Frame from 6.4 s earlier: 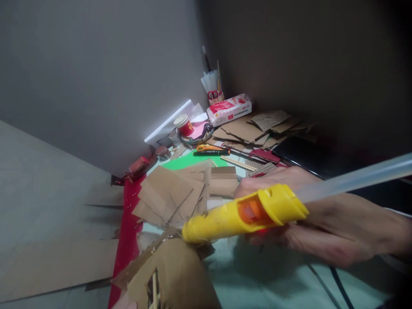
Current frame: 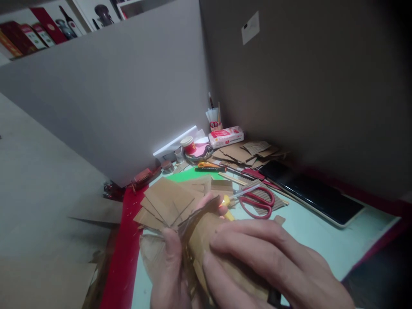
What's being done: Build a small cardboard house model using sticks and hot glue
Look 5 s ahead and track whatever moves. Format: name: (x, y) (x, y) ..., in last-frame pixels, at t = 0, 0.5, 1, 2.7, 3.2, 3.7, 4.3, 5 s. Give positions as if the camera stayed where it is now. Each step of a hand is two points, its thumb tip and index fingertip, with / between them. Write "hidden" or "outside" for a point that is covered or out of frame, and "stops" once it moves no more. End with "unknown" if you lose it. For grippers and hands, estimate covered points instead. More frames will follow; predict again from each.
cardboard house model: (209, 253) (203, 251) (210, 255) (213, 246) (210, 248) (213, 244) (228, 229) (215, 241)
right hand: (234, 245)/(197, 259) (222, 258)/(196, 262) (206, 288)/(202, 262) (227, 254)/(214, 247) (244, 249)/(220, 258) (254, 250)/(218, 242) (239, 248)/(228, 194) (244, 289)/(218, 212)

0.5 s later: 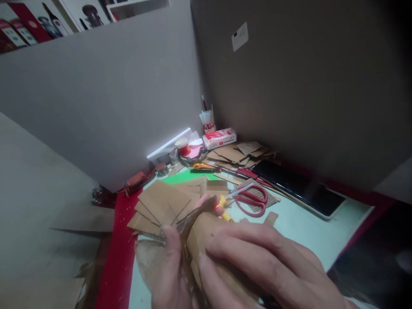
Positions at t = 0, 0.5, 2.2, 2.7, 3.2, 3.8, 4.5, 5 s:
cardboard house model: (205, 249) (211, 252) (213, 243) (211, 245) (213, 241) (228, 225) (215, 238) (206, 226)
right hand: (224, 254)/(198, 261) (209, 285)/(204, 260) (227, 250)/(214, 245) (244, 244)/(221, 255) (253, 243)/(219, 239) (239, 243)/(226, 191) (246, 282)/(218, 209) (239, 263)/(227, 184)

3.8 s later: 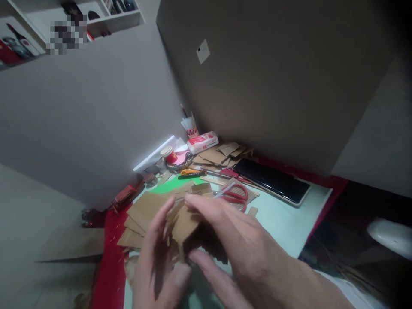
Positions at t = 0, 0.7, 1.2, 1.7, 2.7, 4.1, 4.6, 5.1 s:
cardboard house model: (190, 230) (182, 244) (173, 234) (174, 227) (173, 216) (171, 206) (172, 210) (170, 210)
left hand: (187, 246)/(172, 202) (143, 227)/(166, 199) (151, 253)/(130, 211) unknown
right hand: (201, 245)/(186, 199) (207, 279)/(177, 217) (197, 262)/(182, 194) (191, 249)/(174, 212) (180, 223)/(200, 224) (192, 203)/(202, 227) (192, 209)/(205, 223) (190, 202)/(203, 221)

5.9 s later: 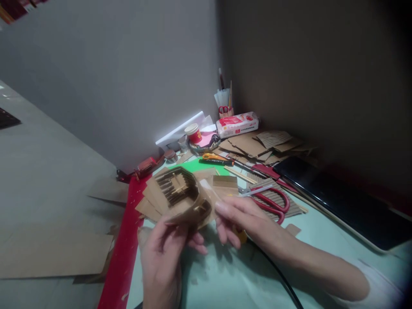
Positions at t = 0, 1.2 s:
cardboard house model: (183, 199) (148, 201)
left hand: (189, 222)/(189, 221) (161, 225)/(156, 221)
right hand: (210, 201)/(221, 233) (251, 215)/(256, 221)

